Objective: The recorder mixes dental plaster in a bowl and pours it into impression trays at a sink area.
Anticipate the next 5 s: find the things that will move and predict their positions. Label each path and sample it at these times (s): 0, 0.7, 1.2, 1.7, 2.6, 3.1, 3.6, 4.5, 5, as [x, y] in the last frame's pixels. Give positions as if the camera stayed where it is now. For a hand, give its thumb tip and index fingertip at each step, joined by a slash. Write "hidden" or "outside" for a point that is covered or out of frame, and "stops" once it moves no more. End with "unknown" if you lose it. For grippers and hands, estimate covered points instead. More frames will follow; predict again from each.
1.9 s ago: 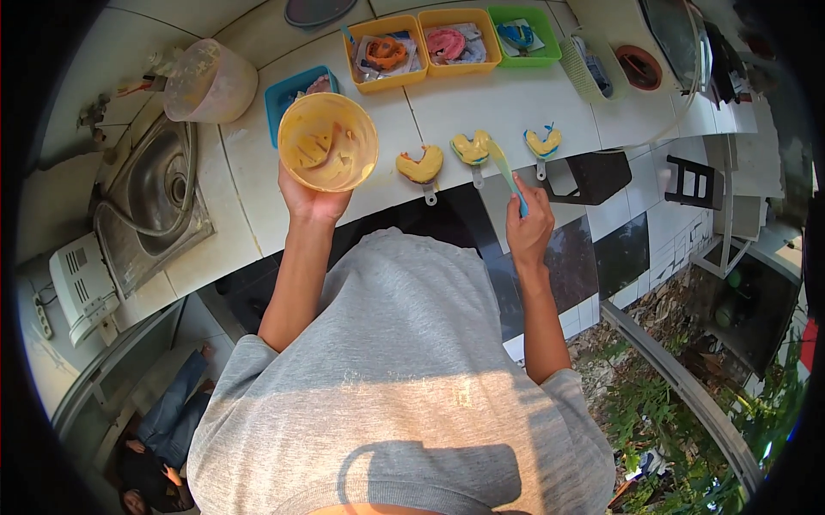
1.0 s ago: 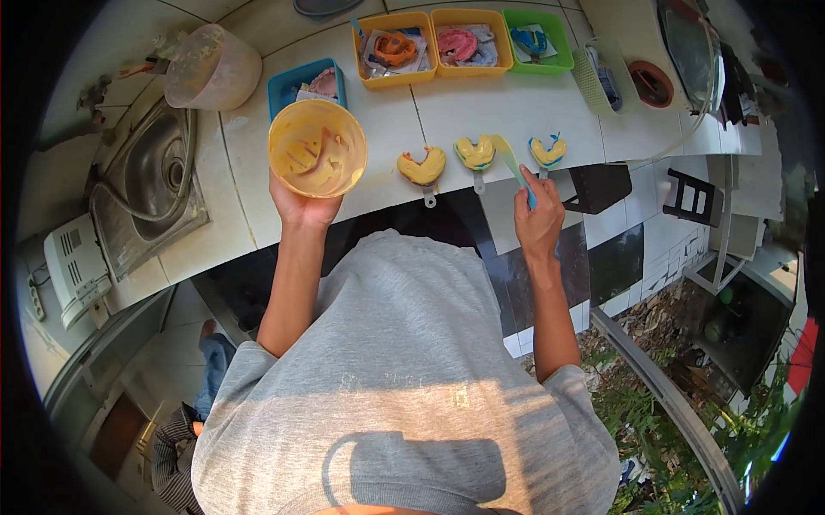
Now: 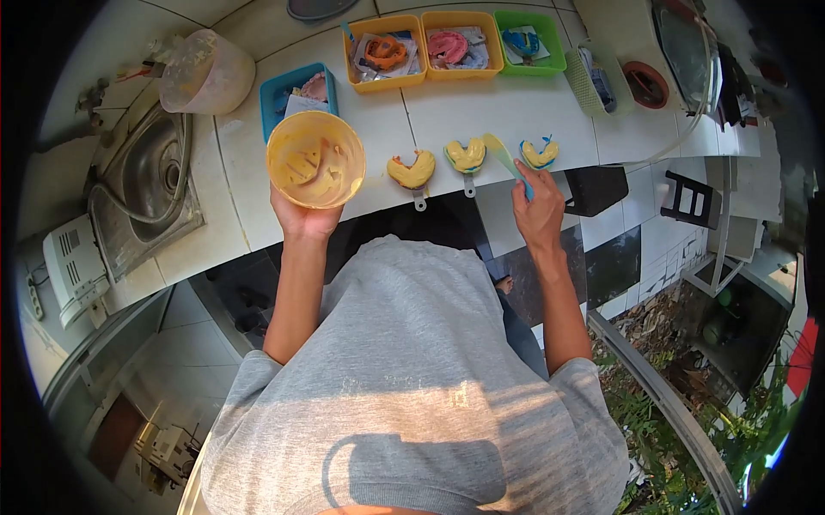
yellow mixing bowl: [316, 160] [350, 150] [355, 111] [327, 118] [322, 123] [301, 87] [261, 93] [279, 149] [257, 175]
light blue mixing spatula: [509, 165] [418, 137] [374, 141] [347, 113] [337, 184] [332, 129] [300, 131] [345, 202] [420, 186]
left hand: [277, 156]/[306, 133] [303, 125]/[343, 107] [318, 99]/[355, 78] [271, 99]/[315, 68] [259, 110]/[297, 72] [237, 104]/[267, 53] [200, 112]/[242, 58] [217, 156]/[243, 121] [215, 189]/[233, 153]
right hand: [524, 182]/[521, 161] [453, 171]/[447, 146] [423, 171]/[405, 144] [421, 136]/[377, 108] [349, 192]/[343, 201] [372, 165]/[348, 133] [343, 164]/[335, 134] [373, 198]/[361, 194] [441, 202]/[431, 193]

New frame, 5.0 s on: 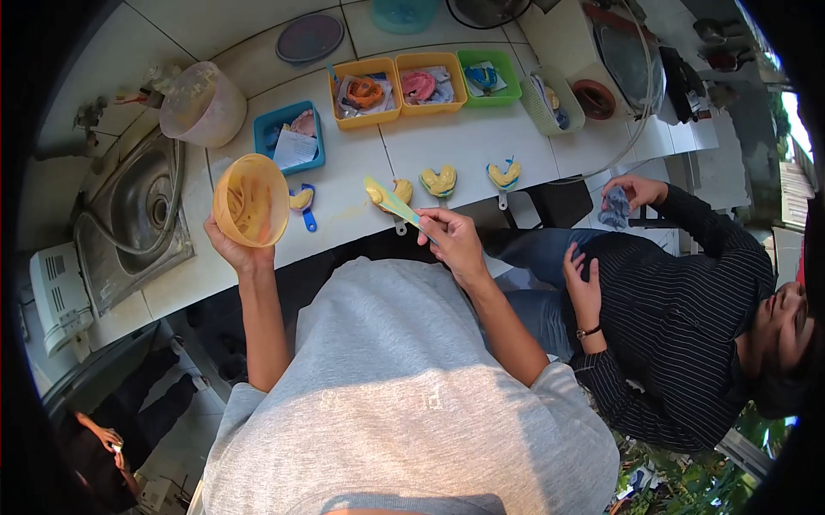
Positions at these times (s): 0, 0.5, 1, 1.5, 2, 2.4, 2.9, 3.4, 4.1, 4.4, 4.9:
yellow mixing bowl: [251, 201] [252, 191] [245, 196] [249, 188] [255, 188] [250, 181] [255, 191] [252, 199] [251, 207] [297, 173] [301, 170]
light blue mixing spatula: [400, 207] [423, 213] [417, 211] [465, 203] [454, 209] [475, 201] [470, 208] [457, 200] [453, 191] [365, 201] [391, 180]
left hand: [212, 211]/[229, 179] [218, 200]/[234, 170] [214, 204]/[227, 175] [218, 196]/[231, 168] [222, 196]/[238, 169] [220, 187]/[233, 161] [223, 195]/[240, 170] [222, 205]/[237, 179] [222, 212]/[237, 187] [255, 173]/[280, 147] [243, 159]/[275, 124]
right hand: [419, 220]/[410, 214] [439, 228]/[432, 222] [433, 227]/[428, 220] [472, 221]/[469, 215] [460, 223]/[460, 216] [478, 216]/[479, 210] [476, 224]/[480, 216] [469, 216]/[470, 206] [464, 207]/[465, 195] [399, 223]/[389, 199] [422, 198]/[406, 175]

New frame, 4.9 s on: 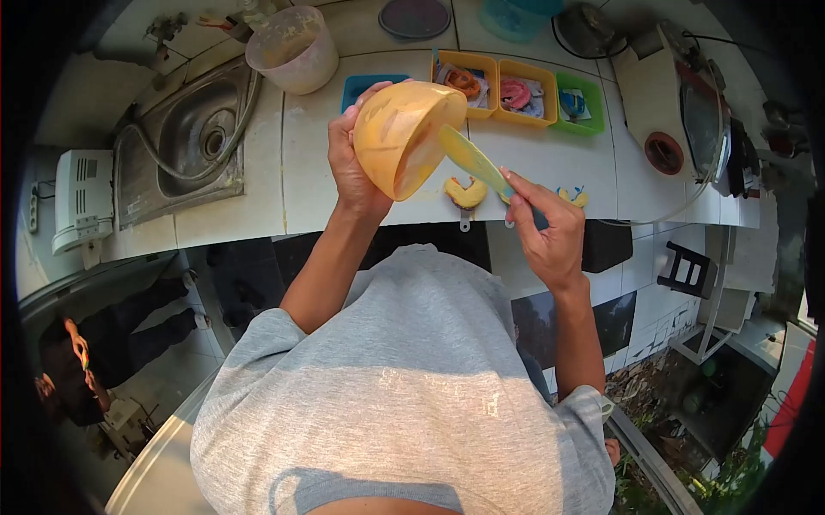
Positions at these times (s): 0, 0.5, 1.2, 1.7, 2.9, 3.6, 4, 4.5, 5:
yellow mixing bowl: [406, 136] [381, 158] [357, 156] [357, 159] [347, 171] [397, 125] [402, 110] [403, 80] [401, 81]
light blue mixing spatula: [490, 174] [524, 215] [540, 229] [530, 218] [539, 201] [430, 140] [459, 90] [437, 77] [468, 58]
left hand: [351, 106]/[391, 83] [332, 142]/[364, 125] [315, 146]/[342, 128] [317, 149]/[341, 130] [312, 165]/[339, 150] [349, 96]/[391, 86] [355, 87]/[392, 72] [357, 66]/[398, 49] [345, 55]/[389, 36]
right hand: [515, 199]/[506, 174] [527, 228]/[528, 215] [539, 231]/[541, 218] [541, 239]/[544, 228] [546, 217]/[552, 206] [472, 157]/[450, 137] [479, 118]/[479, 102] [476, 112]/[454, 84] [490, 94]/[488, 75]

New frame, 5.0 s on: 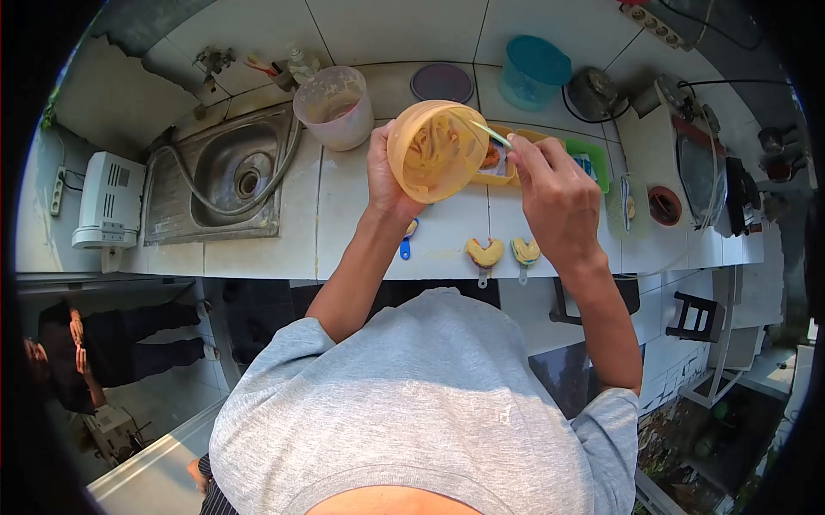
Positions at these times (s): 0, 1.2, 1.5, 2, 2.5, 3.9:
yellow mixing bowl: [437, 151] [409, 125] [429, 136] [448, 179] [374, 210] [354, 214]
light blue mixing spatula: [495, 135] [477, 200] [513, 245] [470, 246] [546, 278] [546, 272]
left hand: [392, 123]/[428, 109] [369, 112]/[405, 89] [378, 119]/[413, 98] [402, 139]/[439, 127] [334, 192]/[359, 178] [319, 206]/[339, 185]
right hand: [511, 167]/[510, 150] [487, 233]/[491, 203] [521, 262]/[520, 244] [498, 257]/[487, 247] [551, 294]/[556, 283] [559, 292]/[559, 280]

